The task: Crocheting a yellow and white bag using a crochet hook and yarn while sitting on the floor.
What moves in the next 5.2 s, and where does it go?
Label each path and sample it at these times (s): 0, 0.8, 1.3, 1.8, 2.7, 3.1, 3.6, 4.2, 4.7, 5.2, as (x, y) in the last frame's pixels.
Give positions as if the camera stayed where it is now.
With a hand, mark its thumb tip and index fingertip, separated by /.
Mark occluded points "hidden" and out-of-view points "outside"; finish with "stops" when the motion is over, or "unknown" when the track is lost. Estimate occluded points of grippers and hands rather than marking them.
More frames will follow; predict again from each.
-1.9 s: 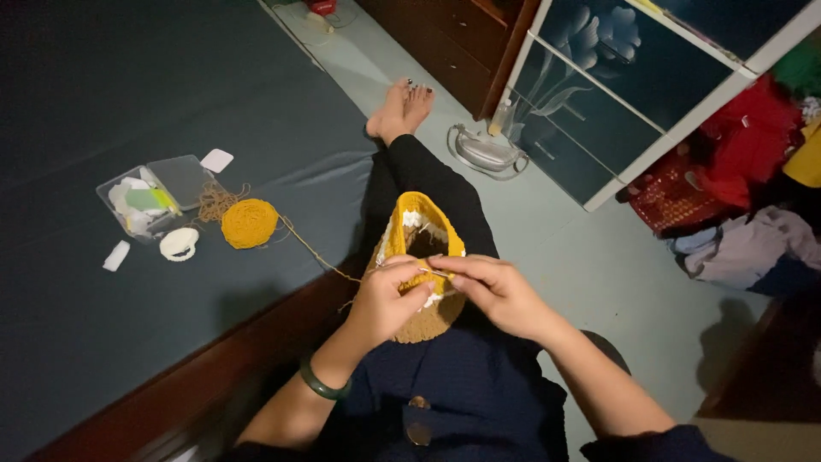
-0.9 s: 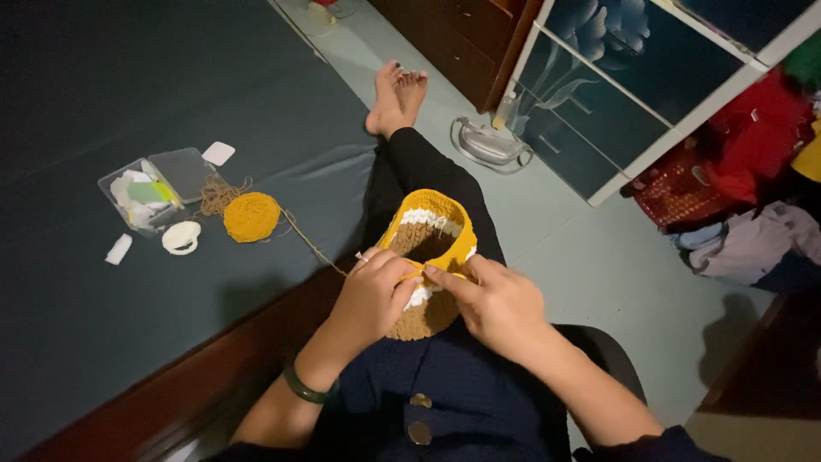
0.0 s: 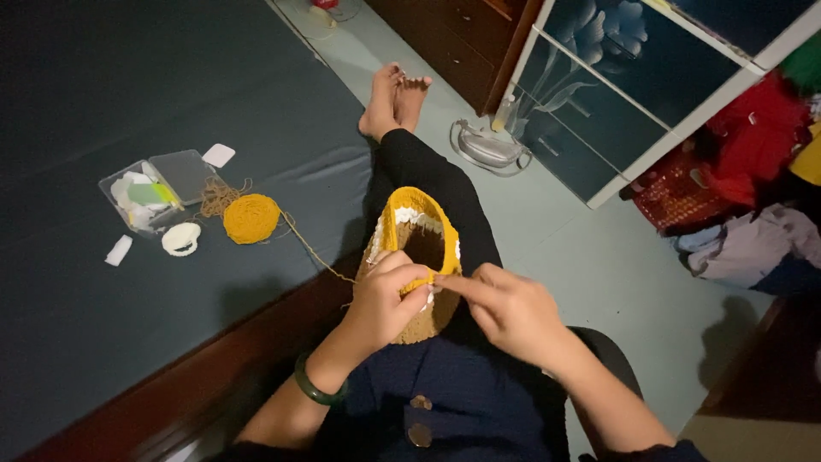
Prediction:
crochet hook: (444, 281) (445, 273) (464, 281) (472, 297) (433, 271) (439, 282) (436, 281) (433, 282) stops
left hand: (432, 288)/(432, 281) (446, 284)/(439, 262) (454, 301)/(439, 292) (445, 319)/(448, 309) (424, 287)/(419, 276) (412, 289)/(413, 285) (415, 289)/(413, 282) (414, 287)/(411, 283) (417, 288)/(414, 285) (415, 292)/(416, 288)
right hand: (476, 294)/(444, 280) (455, 280)/(441, 267) (485, 276)/(473, 279) (489, 288)/(483, 296) (451, 278)/(430, 271) (461, 290)/(432, 283) (453, 297)/(428, 282) (446, 297)/(424, 280) stops

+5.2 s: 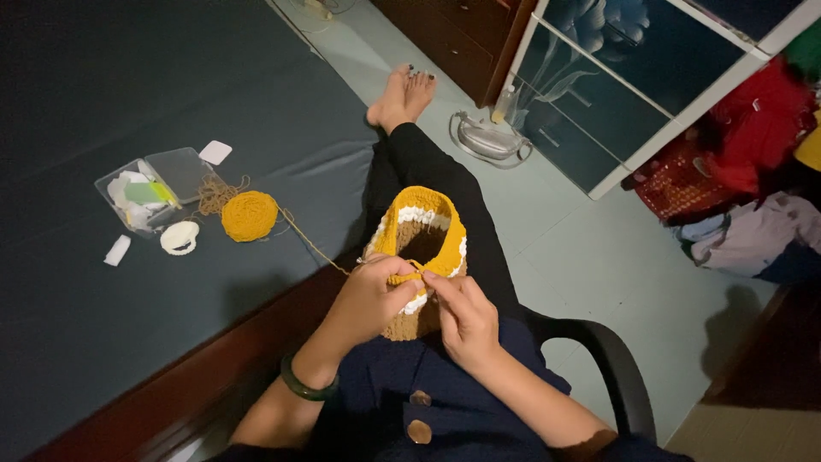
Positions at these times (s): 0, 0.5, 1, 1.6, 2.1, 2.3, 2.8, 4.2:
left hand: (415, 288)/(415, 284) (414, 293)/(415, 262) (412, 291)/(414, 264) (406, 290)/(418, 260) (406, 288)/(417, 268) (407, 288)/(417, 275) stops
right hand: (445, 292)/(426, 273) (444, 276)/(427, 260) (440, 274)/(424, 255) (444, 273)/(429, 254) (449, 280)/(432, 265) (456, 285)/(432, 276) (453, 290)/(429, 279) (440, 288)/(423, 276)

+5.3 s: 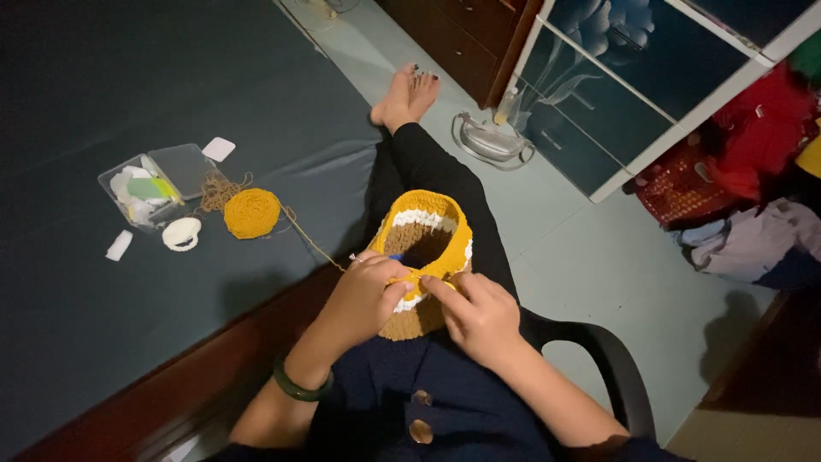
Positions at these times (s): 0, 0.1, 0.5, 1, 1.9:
left hand: (407, 286)/(411, 281) (406, 286)/(410, 280) (408, 285)/(413, 281) (423, 277)/(422, 265) (435, 291)/(423, 274)

